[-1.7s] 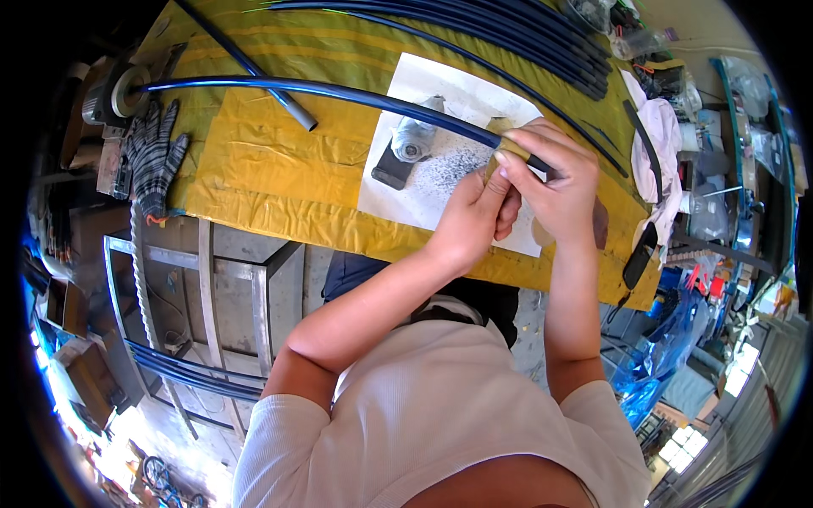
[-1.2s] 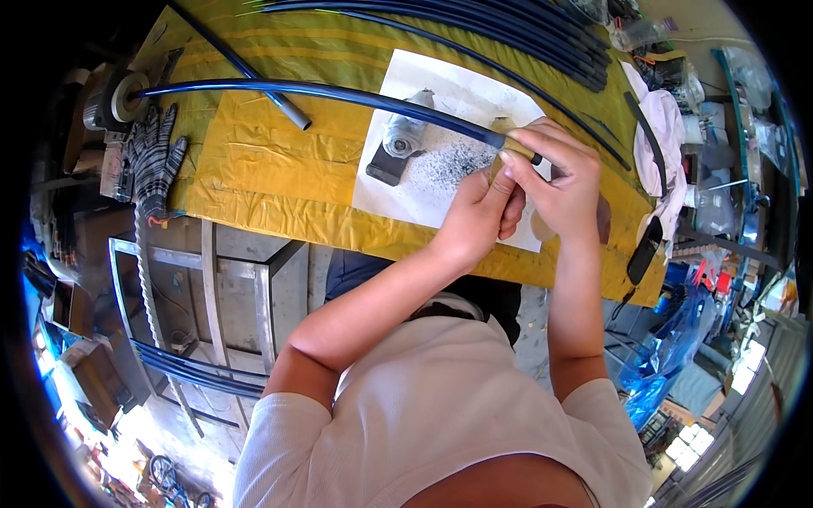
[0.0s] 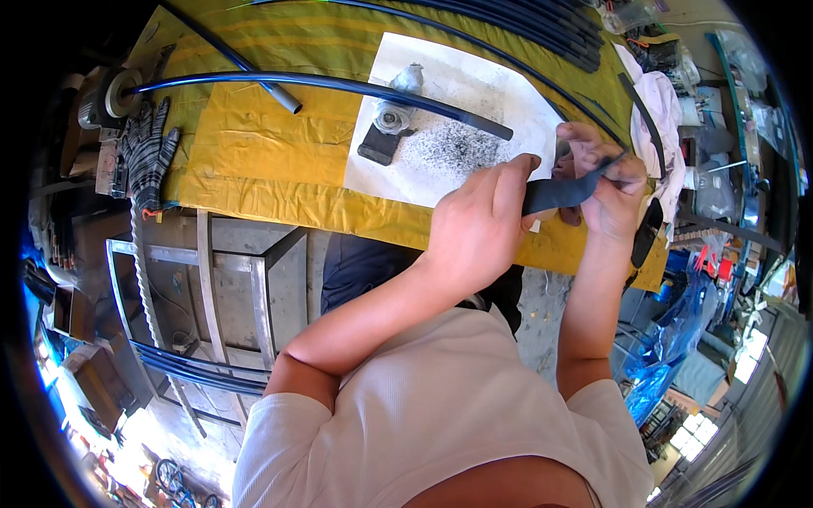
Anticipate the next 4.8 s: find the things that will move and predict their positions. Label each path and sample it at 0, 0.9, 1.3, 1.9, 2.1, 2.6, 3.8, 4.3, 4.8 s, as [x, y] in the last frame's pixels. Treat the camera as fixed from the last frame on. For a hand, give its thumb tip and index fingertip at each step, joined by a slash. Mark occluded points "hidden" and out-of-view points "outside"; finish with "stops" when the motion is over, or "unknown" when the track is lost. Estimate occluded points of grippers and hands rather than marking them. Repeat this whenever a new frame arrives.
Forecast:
sandpaper strip: [559, 193] [541, 191] [510, 143] [503, 138] [500, 136] [481, 141] [480, 126] [489, 131] [516, 141]
left hand: [524, 204]/[525, 169] [544, 204]/[541, 186] [511, 158]/[522, 180] [498, 153]/[508, 166] [493, 149]/[505, 167] [487, 146]/[498, 167] [471, 139]/[484, 163] [482, 145]/[497, 155] [512, 156]/[526, 169]
right hand: [596, 197]/[602, 177] [551, 187]/[563, 178] [522, 142]/[524, 120] [493, 145]/[502, 128] [491, 139]/[502, 123] [479, 133]/[488, 115] [475, 131]/[479, 114] [483, 136]/[488, 118] [506, 149]/[517, 132]

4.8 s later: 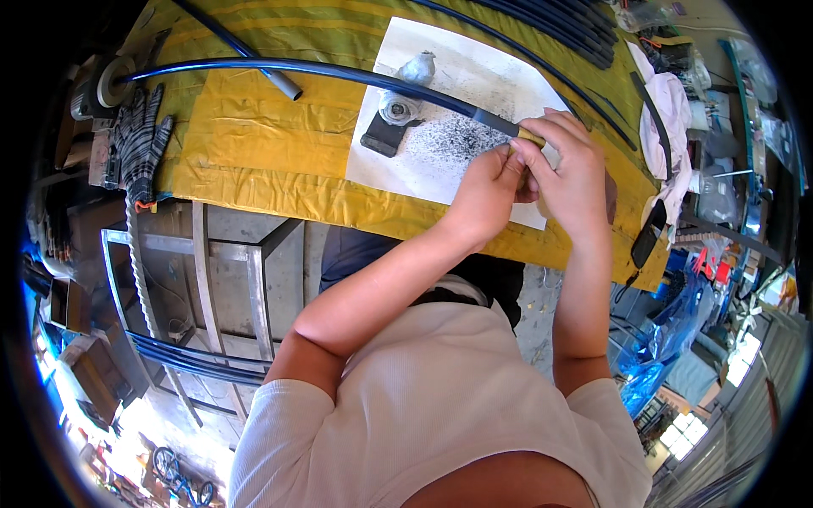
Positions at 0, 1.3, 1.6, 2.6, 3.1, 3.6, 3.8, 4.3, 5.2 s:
sandpaper strip: [528, 137] [500, 124] [508, 126] [500, 125] [495, 121] [518, 134] [526, 138] [487, 121] [523, 138]
left hand: [523, 152]/[537, 166] [495, 137]/[511, 153] [501, 139]/[517, 156] [489, 137]/[508, 152] [487, 133]/[502, 150] [512, 145]/[524, 163] [519, 149]/[531, 169] [480, 131]/[493, 152] [515, 150]/[526, 168]
right hand: [518, 145]/[530, 129] [489, 129]/[501, 110] [498, 132]/[509, 113] [488, 129]/[498, 110] [483, 125]/[494, 109] [509, 139]/[520, 122] [515, 143]/[525, 126] [478, 126]/[486, 108] [511, 144]/[520, 126]

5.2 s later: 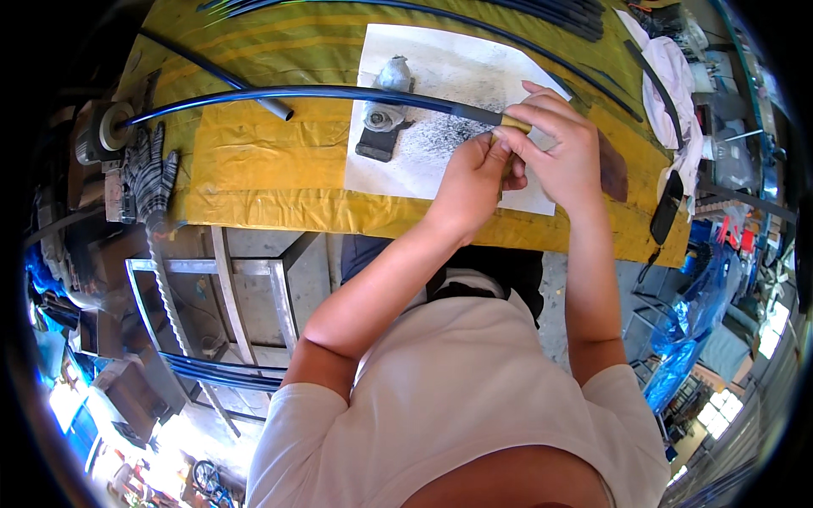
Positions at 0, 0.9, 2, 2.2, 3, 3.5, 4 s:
sandpaper strip: [514, 124] [466, 115] [512, 121] [511, 123] [479, 119] [540, 142] [539, 115]
brown cloth: [611, 168] [611, 168] [611, 168] [611, 168] [611, 168] [611, 168] [595, 161]
left hand: [508, 138]/[523, 154] [457, 122]/[475, 140] [505, 134]/[522, 150] [505, 135]/[520, 151] [473, 131]/[487, 145] [540, 142]/[555, 154] [571, 162]/[542, 122]
right hand: [504, 132]/[510, 113] [459, 116]/[464, 100] [503, 130]/[511, 107] [503, 132]/[511, 111] [471, 125]/[479, 103] [543, 123]/[548, 95] [609, 173]/[621, 158]

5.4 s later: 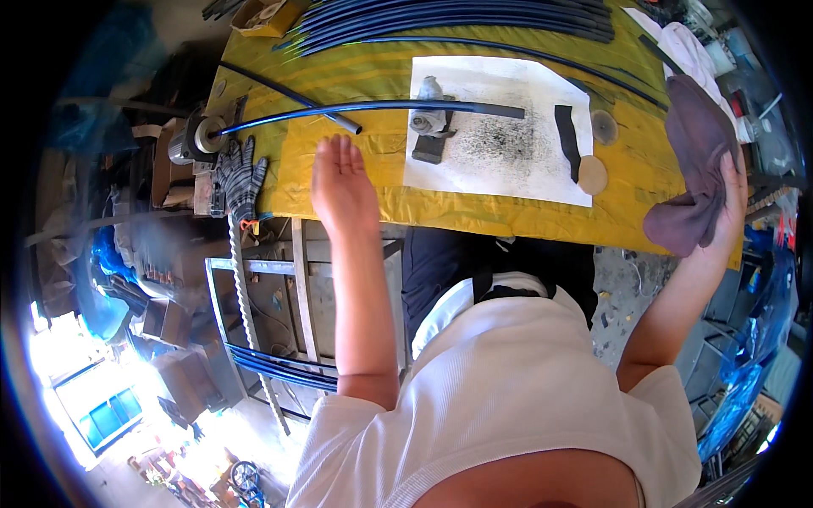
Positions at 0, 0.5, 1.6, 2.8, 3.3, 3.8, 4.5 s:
long blue rod section: [368, 105] [438, 105] [431, 130] [398, 80] [460, 57] [455, 144] [483, 128]
blue tube with grey end: [292, 94] [292, 94] [292, 94] [292, 94] [277, 86] [198, 88] [156, 72]
brown cloth: [696, 163] [709, 157] [651, 166] [651, 177] stops
left hand: [317, 147]/[328, 136] [336, 84]/[345, 88] [237, 88]/[273, 59] [263, 84]/[295, 70] [332, 111]/[315, 125] [212, 78]/[225, 76] [184, 47]/[205, 39]
right hand: [730, 154]/[722, 129] [750, 143]/[748, 112] [677, 211]/[696, 155] [606, 126]/[572, 146] [668, 150]/[631, 170] [668, 230]/[662, 238] [681, 255]/[666, 254]

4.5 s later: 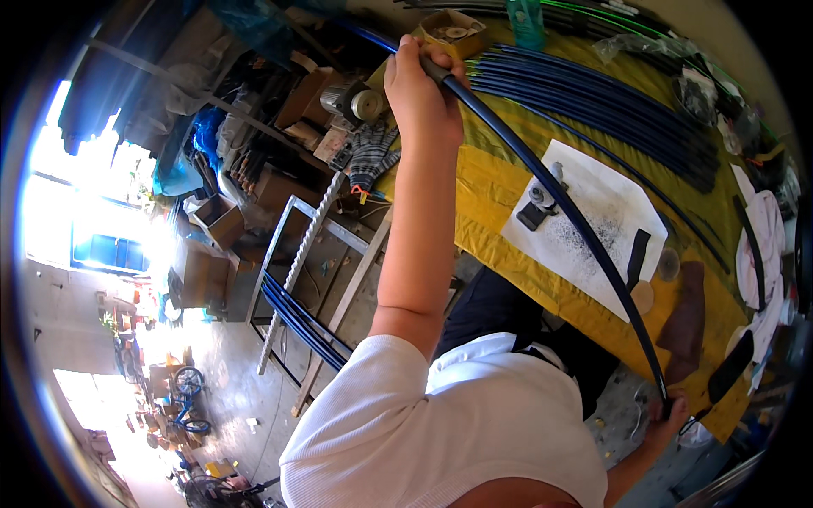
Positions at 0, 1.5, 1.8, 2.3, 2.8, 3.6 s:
long blue rod section: [578, 222] hidden hidden [576, 256] [581, 252] [563, 276]
blue tube with grey end: [381, 42] [650, 171] [554, 193] [490, 78] [459, 104] [391, 96]
left hand: [408, 39]/[425, 43] [633, 307]/[658, 224] [481, 97]/[503, 106] [501, 91]/[522, 113] [453, 108]/[482, 124] [398, 99]/[428, 118]
right hand: [681, 400]/[669, 396] [636, 307]/[645, 310] [632, 348]/[644, 344] [600, 382]/[599, 391] [653, 380]/[675, 368] [655, 422]/[665, 427]

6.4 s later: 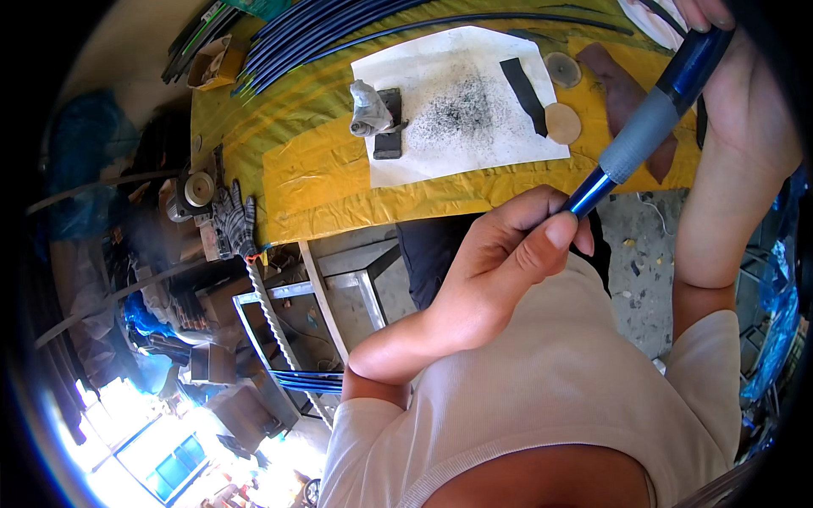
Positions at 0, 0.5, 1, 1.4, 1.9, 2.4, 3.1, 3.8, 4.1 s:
blue tube with grey end: hidden [559, 34] [156, 90] [140, 102] [120, 154] [111, 145] [57, 220] [59, 240] [178, 260]
thin blue rod with green tip: [464, 18] [464, 18] [463, 27] [463, 30] [478, 48] [478, 103] [484, 95] [496, 119] [486, 200]
left hand: [567, 225]/[580, 253] [526, 187]/[548, 201] [264, 180]/[302, 162] [230, 161]/[258, 145] [154, 139]/[176, 126] [129, 133]/[147, 116] [98, 165]/[128, 137] [98, 188]/[138, 150] [312, 253]/[352, 227]

